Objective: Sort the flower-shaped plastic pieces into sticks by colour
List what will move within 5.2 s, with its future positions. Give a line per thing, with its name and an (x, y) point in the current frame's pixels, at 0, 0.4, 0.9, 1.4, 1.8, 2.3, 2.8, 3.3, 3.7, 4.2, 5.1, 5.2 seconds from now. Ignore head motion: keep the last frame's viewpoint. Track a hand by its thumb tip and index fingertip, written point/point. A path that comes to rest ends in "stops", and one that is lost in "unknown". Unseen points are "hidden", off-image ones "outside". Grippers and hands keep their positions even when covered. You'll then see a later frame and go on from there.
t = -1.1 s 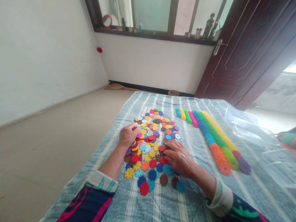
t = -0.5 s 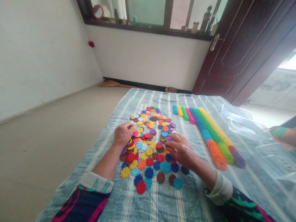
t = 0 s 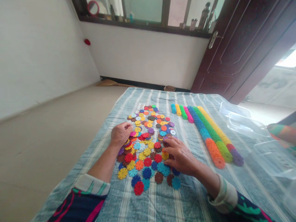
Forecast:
yellow flower piece: (166, 155) (173, 148) (179, 113) (178, 113) (178, 114) hidden hidden hidden hidden hidden hidden hidden
yellow flower piece: hidden hidden hidden hidden hidden (160, 137) (159, 137) (161, 138) (161, 139) (163, 123) (177, 115) (178, 115)
right hand: (165, 163)/(163, 157) (169, 149)/(167, 154) (182, 112)/(180, 113) (177, 112)/(178, 110) (177, 117)/(174, 116) (161, 140)/(159, 138) (160, 133)/(159, 133) (160, 140)/(162, 140) (164, 141)/(161, 141) (167, 125)/(165, 126) unknown

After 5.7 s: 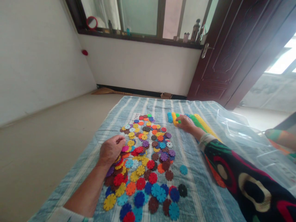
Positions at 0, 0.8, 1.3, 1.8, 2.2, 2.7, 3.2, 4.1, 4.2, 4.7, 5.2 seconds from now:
yellow flower piece: hidden (157, 149) (172, 124) (177, 123) (177, 124) (176, 124) hidden hidden hidden hidden hidden
yellow flower piece: hidden hidden hidden hidden (145, 161) (145, 161) (146, 158) (177, 125) (177, 125) (177, 124) hidden
right hand: (177, 125)/(174, 122) (157, 151)/(158, 152) (173, 123)/(171, 124) (177, 121)/(178, 120) (178, 123)/(177, 124) (178, 126)/(176, 125) (144, 163)/(149, 161) (178, 123)/(176, 125) (179, 123)/(177, 125) (178, 124)/(176, 123) (145, 165)/(150, 164)

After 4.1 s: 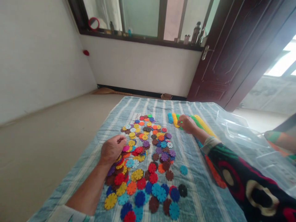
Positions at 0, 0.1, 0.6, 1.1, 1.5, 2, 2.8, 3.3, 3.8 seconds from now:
yellow flower piece: (139, 174) (139, 174) (139, 174) (139, 174) (137, 175) (147, 157) (160, 134) (177, 125) (177, 125)
right hand: (179, 123)/(177, 126) (179, 124)/(177, 126) (179, 125)/(176, 124) (145, 165)/(150, 164) (137, 180)/(144, 178) (138, 188)/(145, 186) (163, 140)/(163, 144) (180, 124)/(180, 128) (178, 126)/(178, 126)

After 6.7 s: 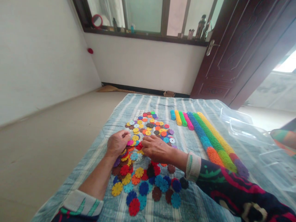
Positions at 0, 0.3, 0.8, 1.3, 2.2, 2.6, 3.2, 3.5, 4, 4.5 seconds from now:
yellow flower piece: (141, 152) (141, 152) (179, 123) hidden hidden hidden hidden hidden hidden hidden
pink flower piece: (130, 142) (130, 142) (130, 142) (130, 142) (130, 142) (137, 145) (152, 141) (156, 144) stops
left hand: (129, 135)/(130, 136) (129, 135)/(130, 135) (129, 134)/(130, 134) (129, 135)/(130, 135) (129, 136)/(129, 137) (135, 139)/(136, 140) (149, 142)/(151, 142) (143, 132)/(139, 128) (129, 126)/(131, 127) (129, 125)/(128, 123)
right hand: (144, 152)/(147, 155) (145, 153)/(147, 157) (179, 119)/(180, 125) unknown

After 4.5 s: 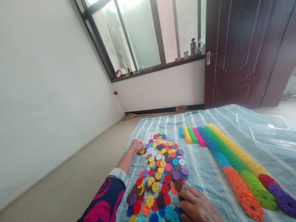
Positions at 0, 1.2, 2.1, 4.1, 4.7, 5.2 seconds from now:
left hand: (144, 148)/(144, 146) (193, 138)/(196, 140) (152, 136)/(153, 136) unknown
right hand: (177, 211)/(182, 212) (167, 210)/(179, 204) (173, 207)/(180, 206) (172, 209)/(180, 207) (169, 209)/(180, 205) (169, 208)/(180, 204)

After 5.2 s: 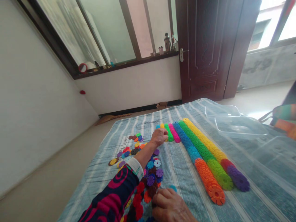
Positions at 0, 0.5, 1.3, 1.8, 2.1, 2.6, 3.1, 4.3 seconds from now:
green flower piece: (138, 134) (138, 134) (136, 138) (135, 139) (132, 140) (169, 137) (170, 138) (172, 141)
left hand: (166, 138)/(168, 138) (170, 142)/(170, 143) (139, 137)/(140, 137) (135, 140)/(135, 139) (133, 138)/(132, 139) (166, 138)/(168, 138) (168, 138)/(169, 138) (138, 155)/(136, 159)
right hand: outside/(156, 217) outside/(156, 219) (145, 220)/(155, 217) outside/(155, 218) outside/(155, 218) (143, 220)/(157, 215) (143, 221)/(156, 215) (157, 221)/outside

